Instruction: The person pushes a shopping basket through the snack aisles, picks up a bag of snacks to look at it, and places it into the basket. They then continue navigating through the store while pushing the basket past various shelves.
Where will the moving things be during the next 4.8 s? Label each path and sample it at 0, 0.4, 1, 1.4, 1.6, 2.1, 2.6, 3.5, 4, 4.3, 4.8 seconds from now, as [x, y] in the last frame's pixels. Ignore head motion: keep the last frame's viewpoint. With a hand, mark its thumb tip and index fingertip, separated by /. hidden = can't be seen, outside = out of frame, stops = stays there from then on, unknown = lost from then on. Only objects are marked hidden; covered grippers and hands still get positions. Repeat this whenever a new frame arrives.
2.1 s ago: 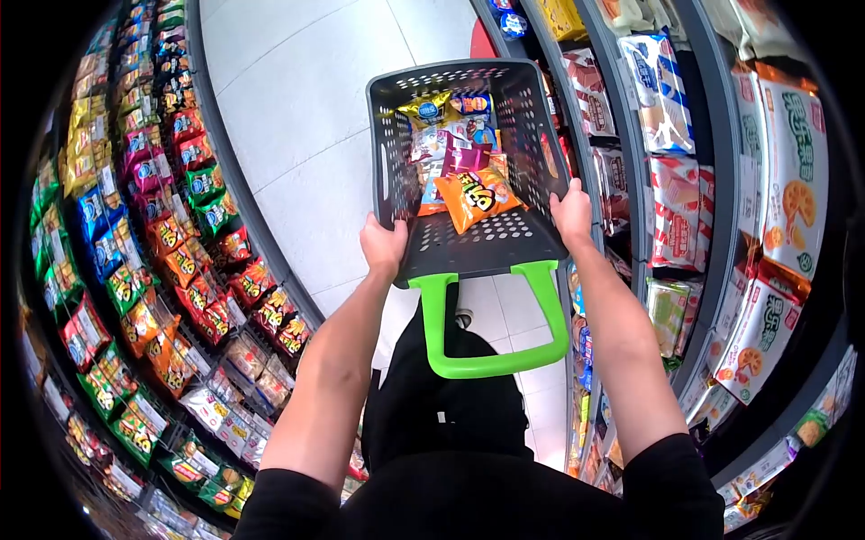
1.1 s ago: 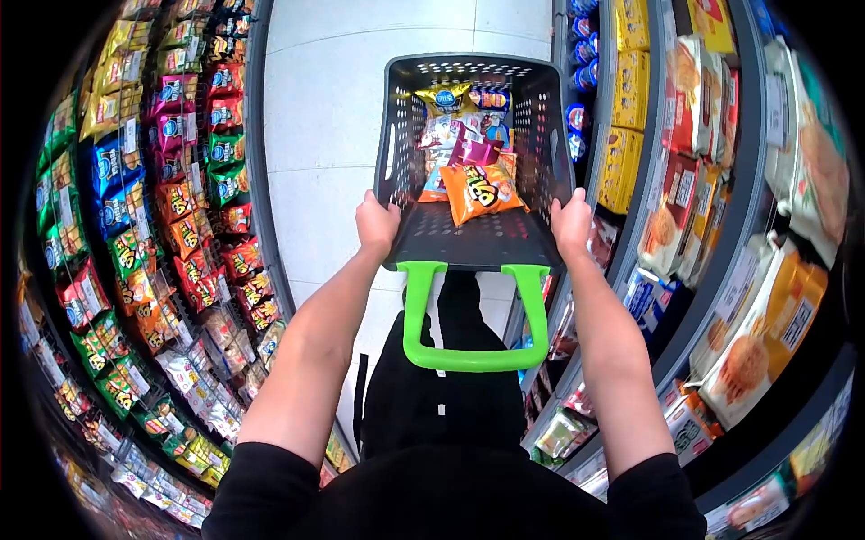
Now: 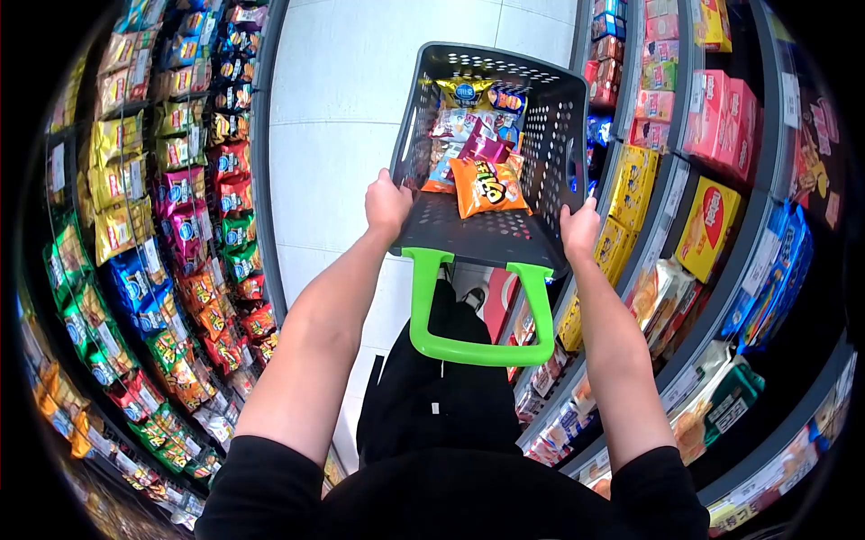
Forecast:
dark gray shopping basket with green handle: [489, 162] [498, 103] outside outside outside outside hidden hidden hidden hidden hidden
left hand: [401, 187]/[391, 183] [403, 129]/[391, 125] [409, 15]/[398, 14] outside outside outside outside unknown
right hand: [566, 207]/[582, 206] [580, 155]/[596, 155] [594, 34]/[610, 36] outside outside outside unknown

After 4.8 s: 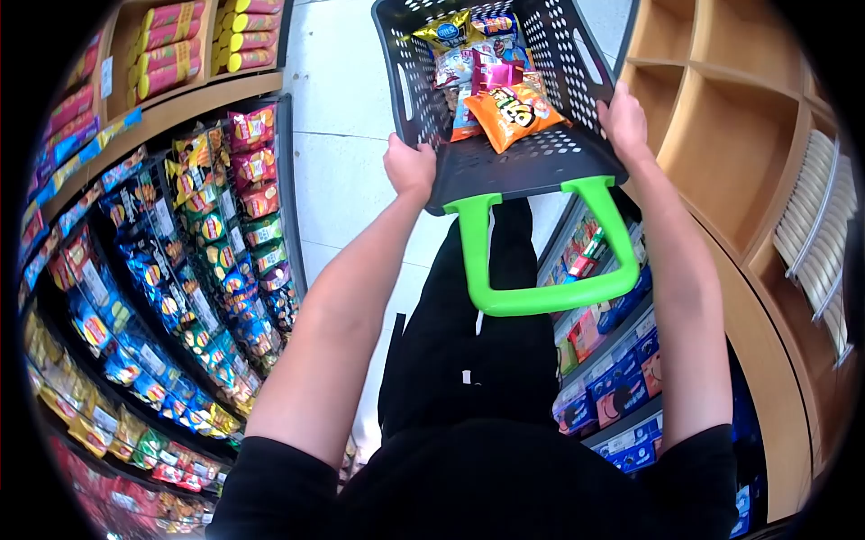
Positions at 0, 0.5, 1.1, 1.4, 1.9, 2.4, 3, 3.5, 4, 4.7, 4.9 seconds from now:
dark gray shopping basket with green handle: [503, 94] [442, 94] [376, 204] [358, 233] [328, 270] [318, 294] [312, 324] [318, 349] [326, 370] [332, 384] [334, 389]
left hand: [420, 145]/[409, 142] [424, 189]/[412, 189] [438, 272]/[429, 277] [435, 283]/[433, 287] [392, 292]/[394, 295] [361, 315]/[366, 317] [350, 340]/[356, 341] [350, 360]/[356, 360] [353, 378]/[359, 378] [354, 395]/[358, 396] [356, 401]/[360, 401]
right hand: [602, 101]/[616, 96] [535, 29]/[527, 11] [389, 136]/[381, 125] [334, 163]/[329, 155] [280, 216]/[273, 206] [269, 252]/[262, 242] [269, 295]/[264, 290] [280, 328]/[276, 323] [292, 354]/[287, 349] [304, 368]/[300, 363] [307, 374]/[302, 369]

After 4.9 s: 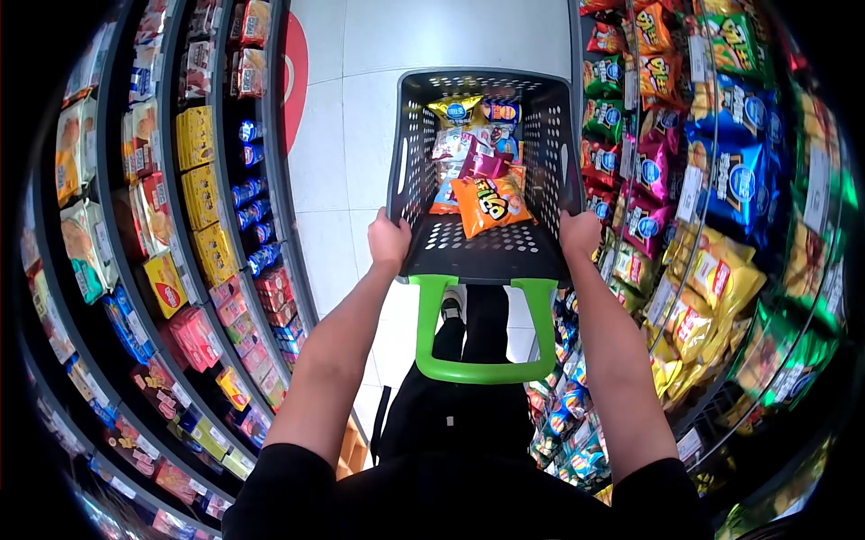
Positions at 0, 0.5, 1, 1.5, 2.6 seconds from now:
dark gray shopping basket with green handle: [484, 180] [493, 88] [486, 8] outside outside
left hand: [401, 219]/[393, 216] [404, 128]/[394, 128] [403, 39]/[395, 40] outside outside
right hand: [564, 213]/[579, 218] [577, 124]/[590, 133] [573, 36]/[589, 46] outside outside

